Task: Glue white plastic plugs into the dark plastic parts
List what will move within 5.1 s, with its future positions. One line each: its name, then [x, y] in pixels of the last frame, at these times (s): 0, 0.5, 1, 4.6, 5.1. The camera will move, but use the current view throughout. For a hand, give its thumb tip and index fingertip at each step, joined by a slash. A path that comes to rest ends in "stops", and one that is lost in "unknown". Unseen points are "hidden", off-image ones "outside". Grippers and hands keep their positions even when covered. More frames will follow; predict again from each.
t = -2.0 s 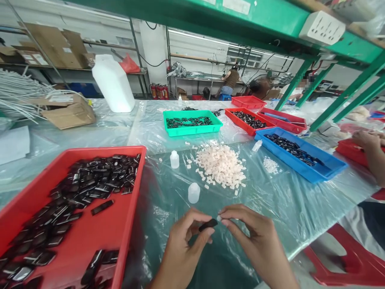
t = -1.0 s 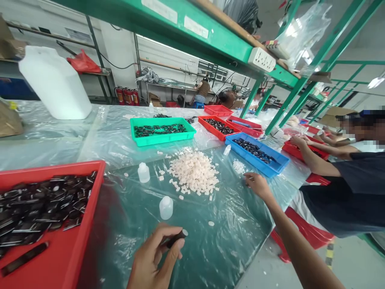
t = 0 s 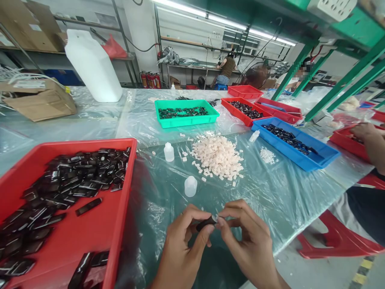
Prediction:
dark plastic part: [206, 222] [202, 223] [203, 225] [209, 230] [246, 198]
left hand: [210, 223]/[212, 222] [208, 223]/[209, 222] [208, 224]/[211, 223] [210, 230]/[212, 231] unknown
right hand: [224, 217]/[217, 218] [220, 226]/[212, 224] [217, 221]/[212, 221] [221, 239]/[214, 229] [256, 192]/[252, 195]

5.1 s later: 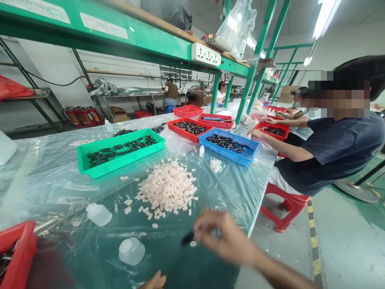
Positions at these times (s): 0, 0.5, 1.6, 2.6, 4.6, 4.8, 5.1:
translucent glue squeeze bottle: [132, 251] [132, 251] [152, 240] hidden hidden hidden hidden
right hand: [196, 225]/[196, 229] [208, 191]/[206, 183] [154, 246]/[141, 237] unknown

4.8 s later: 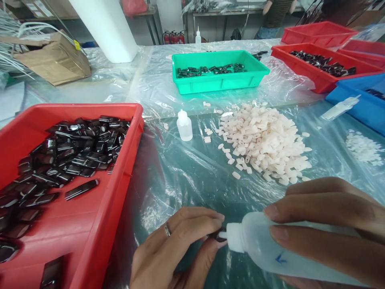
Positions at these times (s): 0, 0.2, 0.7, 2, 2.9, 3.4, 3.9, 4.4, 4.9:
translucent glue squeeze bottle: hidden hidden [263, 198] [222, 208] stops
dark plastic part: hidden [215, 234] [212, 240] outside outside outside outside outside outside

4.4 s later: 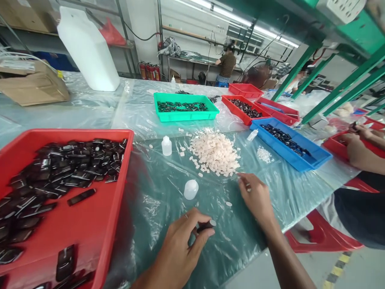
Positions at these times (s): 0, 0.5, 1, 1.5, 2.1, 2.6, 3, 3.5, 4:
translucent glue squeeze bottle: [191, 189] [191, 189] [191, 189] [191, 189] [191, 189] [191, 189] [191, 189] [188, 194] [200, 174]
dark plastic part: [205, 226] [205, 227] [203, 224] [202, 224] [202, 226] [282, 152] hidden hidden hidden
dark plastic part: [65, 262] [65, 262] [65, 262] [65, 262] [65, 262] [65, 262] [65, 262] [135, 233] [196, 207]
right hand: [236, 179]/[236, 177] [241, 181]/[242, 182] [213, 220]/[212, 224] [213, 223]/[210, 224] [214, 231]/[206, 226] [284, 157]/[283, 156] [248, 175]/[246, 169] [188, 201]/[188, 186] [204, 170]/[193, 161]

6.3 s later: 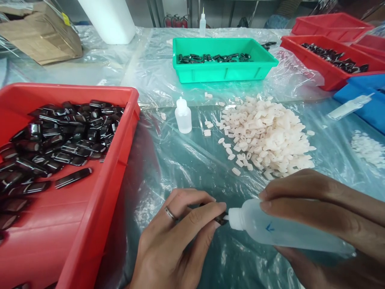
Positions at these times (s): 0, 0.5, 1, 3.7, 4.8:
translucent glue squeeze bottle: hidden hidden [311, 208] [298, 171] [238, 184]
dark plastic part: [220, 217] [223, 218] [216, 223] [220, 228] outside
left hand: [208, 218]/[226, 208] [213, 219]/[226, 207] [221, 230]/[222, 217] [221, 229]/[224, 236] unknown

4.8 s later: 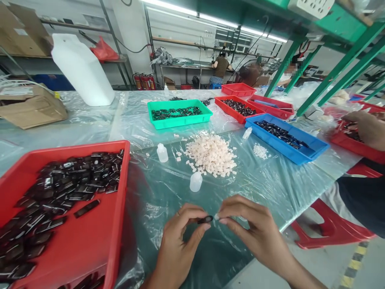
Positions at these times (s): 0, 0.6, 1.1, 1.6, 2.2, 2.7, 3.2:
white plastic plug: [217, 217] [202, 216] [204, 213] [206, 210] [210, 216] stops
right hand: [222, 218]/[218, 218] [206, 225]/[200, 221] [262, 155]/[263, 152] [263, 161]/[265, 158] [257, 174]/[257, 174] [215, 216]/[210, 217] [214, 221]/[207, 220]

